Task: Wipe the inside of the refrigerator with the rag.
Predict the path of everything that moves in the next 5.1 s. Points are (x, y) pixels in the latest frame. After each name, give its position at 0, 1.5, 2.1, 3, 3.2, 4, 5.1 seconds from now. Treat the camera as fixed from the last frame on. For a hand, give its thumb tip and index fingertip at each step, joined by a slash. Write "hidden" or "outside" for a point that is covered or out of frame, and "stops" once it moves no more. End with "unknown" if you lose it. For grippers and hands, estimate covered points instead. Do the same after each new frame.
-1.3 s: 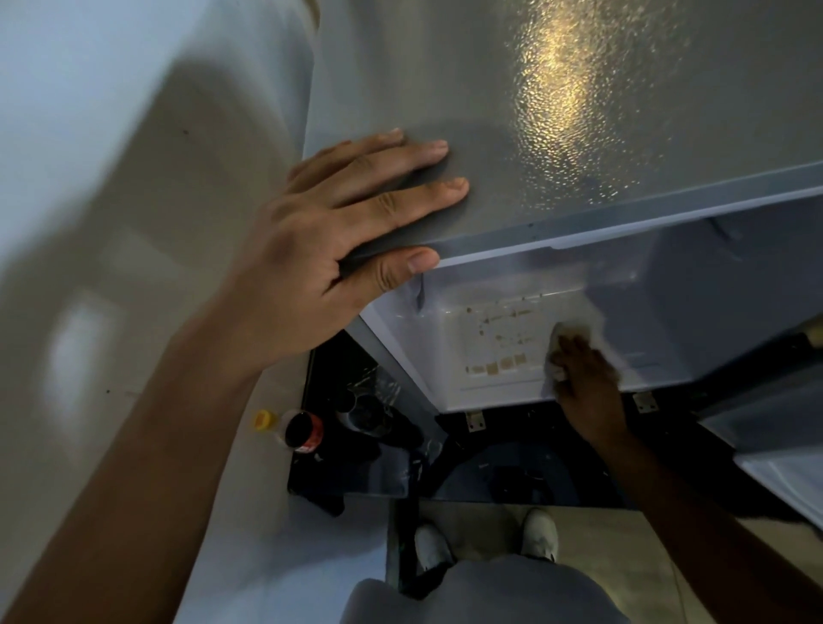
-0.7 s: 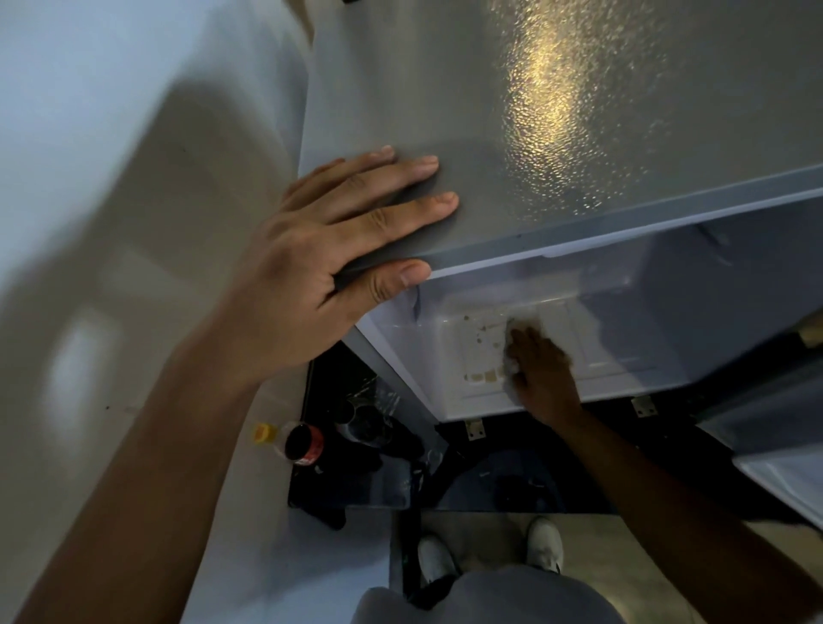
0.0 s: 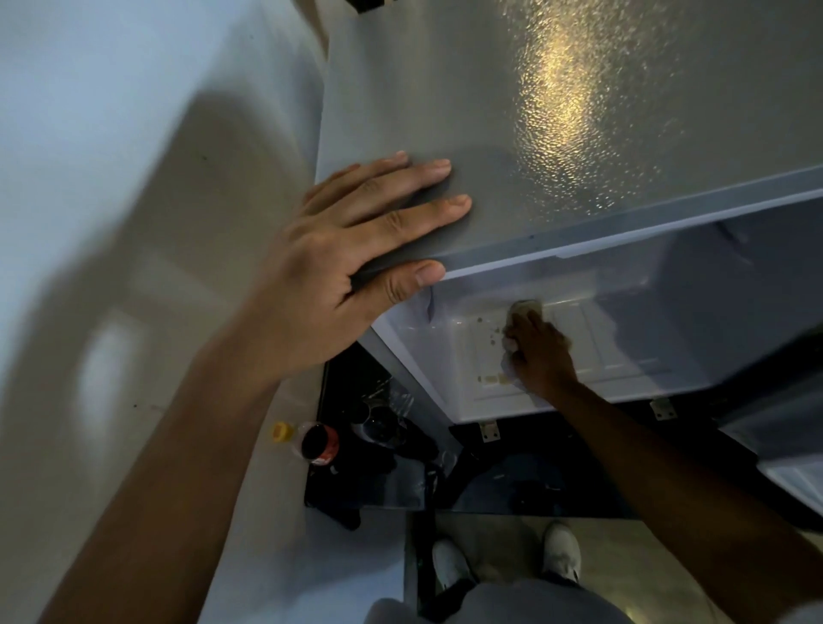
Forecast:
beige rag: (521, 322) (505, 338) (510, 341) (482, 337) (462, 346) (575, 419) outside
left hand: (432, 253)/(442, 191) (430, 256)/(442, 194) (433, 252)/(441, 192) (430, 253)/(440, 193) (431, 254)/(441, 192) (373, 331)/(365, 290) outside
right hand: (516, 355)/(515, 336) (503, 359)/(505, 349) (510, 371)/(509, 351) (476, 369)/(478, 343) (468, 388)/(456, 368) (563, 390)/(552, 362) (561, 612)/(567, 552)

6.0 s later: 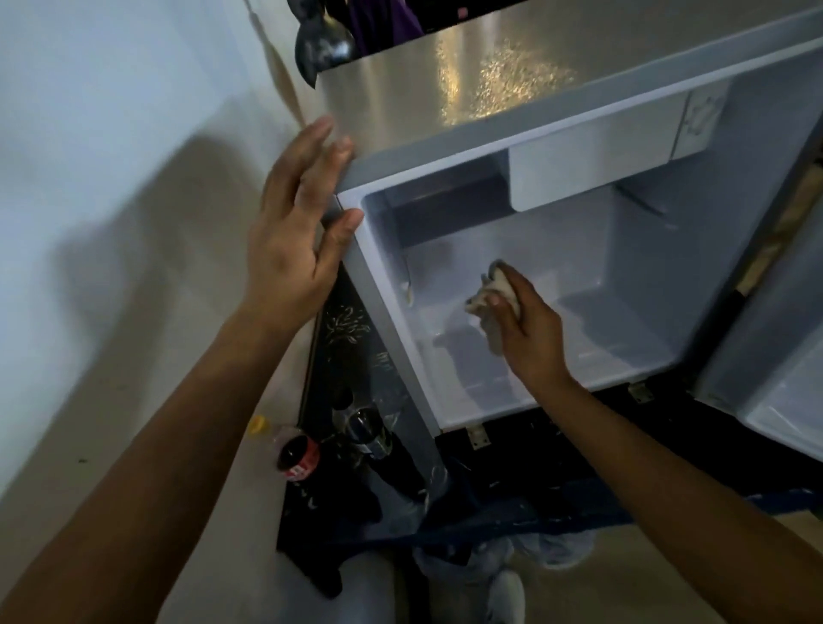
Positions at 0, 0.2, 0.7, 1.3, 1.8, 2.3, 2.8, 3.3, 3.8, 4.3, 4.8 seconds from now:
beige rag: (494, 304) (458, 264) (446, 247) (445, 267) (549, 269) (446, 261) (558, 241) (528, 247) (563, 234) (568, 244) (450, 264)
left hand: (357, 198)/(339, 146) (359, 202)/(341, 148) (365, 205)/(342, 150) (383, 212)/(353, 147) (375, 213)/(369, 153) (375, 210)/(372, 152) (372, 209)/(369, 154) (370, 204)/(367, 149) stops
right hand: (498, 302)/(503, 273) (460, 269)/(468, 241) (433, 283)/(439, 245) (427, 297)/(441, 261) (544, 269)/(569, 254) (437, 290)/(437, 251) (542, 241)/(561, 220) (522, 257)/(536, 223) (561, 240)/(583, 210) (549, 239)/(574, 221) (462, 301)/(440, 268)

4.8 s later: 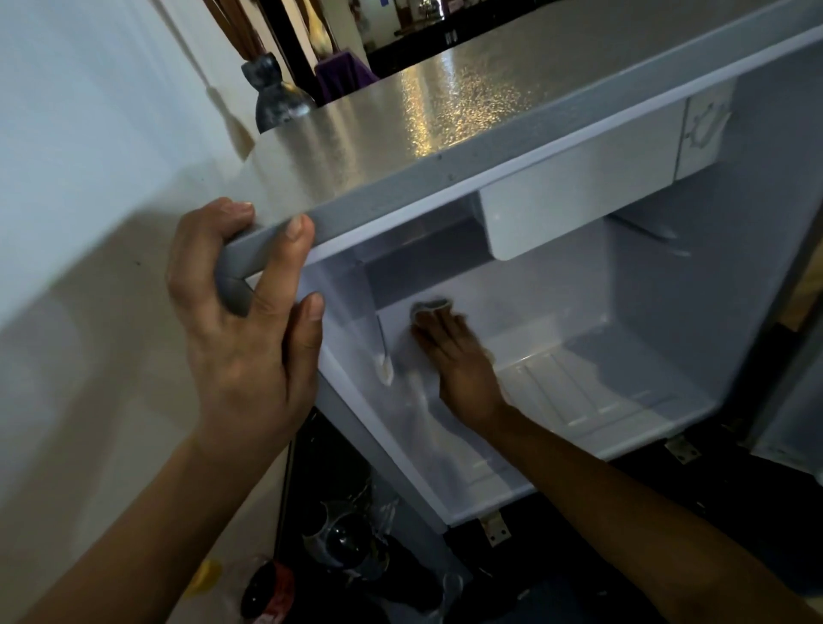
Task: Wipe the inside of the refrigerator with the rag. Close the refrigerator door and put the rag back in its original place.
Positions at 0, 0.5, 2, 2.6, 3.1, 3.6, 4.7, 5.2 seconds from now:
beige rag: (433, 319) (480, 388) hidden hidden hidden hidden hidden hidden
gray refrigerator door: (793, 412) (793, 412) (793, 412) (793, 412) (793, 412) (793, 412) outside hidden
right hand: (453, 360)/(423, 326) (502, 385)/(481, 363) unknown

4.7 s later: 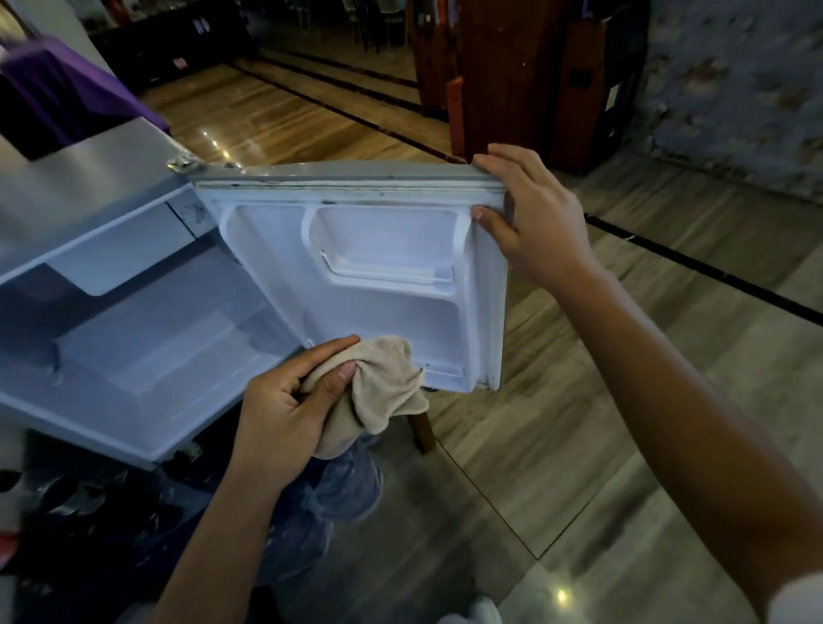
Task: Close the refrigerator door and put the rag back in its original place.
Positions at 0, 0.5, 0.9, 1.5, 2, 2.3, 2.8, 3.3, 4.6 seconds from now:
beige rag: (370, 390) (235, 489) (63, 623) outside outside outside outside outside outside
gray refrigerator door: (373, 270) (348, 319) (318, 348) (229, 382) (181, 360) (188, 338) (186, 314) (187, 308) (189, 329)
left hand: (348, 366)/(358, 341) (202, 465)/(220, 422) (40, 592)/(32, 563) outside outside outside outside outside outside/(217, 610)
right hand: (477, 206)/(485, 155) (410, 295)/(423, 236) (281, 387)/(307, 323) outside/(11, 436) outside outside outside outside (240, 600)/(231, 599)

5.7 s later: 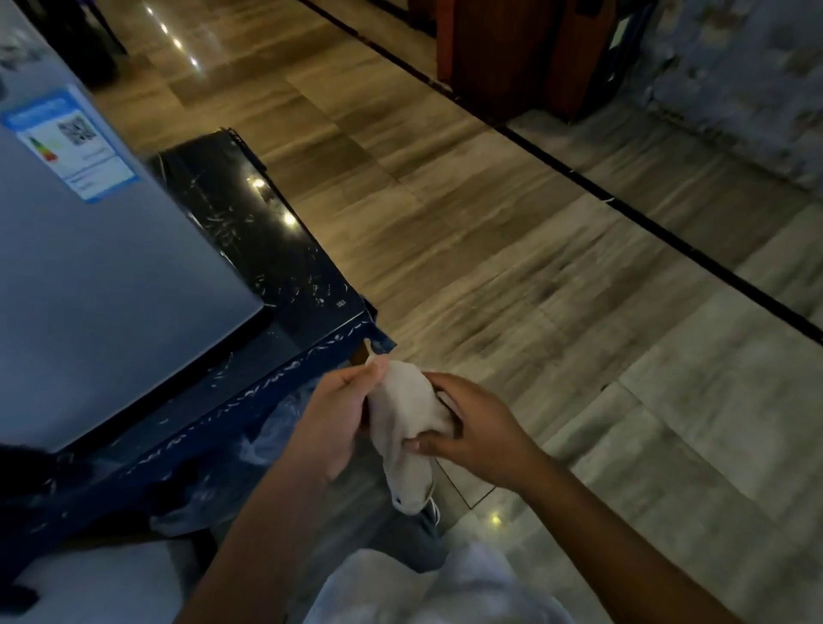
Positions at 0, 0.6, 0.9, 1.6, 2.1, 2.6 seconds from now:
beige rag: (406, 427) (354, 259) (325, 251) (288, 250) (294, 249) (298, 255)
left hand: (386, 355)/(402, 373) (338, 284)/(331, 244) (308, 253)/(304, 243) (271, 243)/(271, 240) (263, 244)/(263, 247) (296, 258)/(267, 248)
right hand: (402, 446)/(412, 387) (358, 268)/(363, 241) (327, 234)/(332, 236) (302, 231)/(310, 230) (284, 228)/(287, 230) (304, 248)/(292, 235)

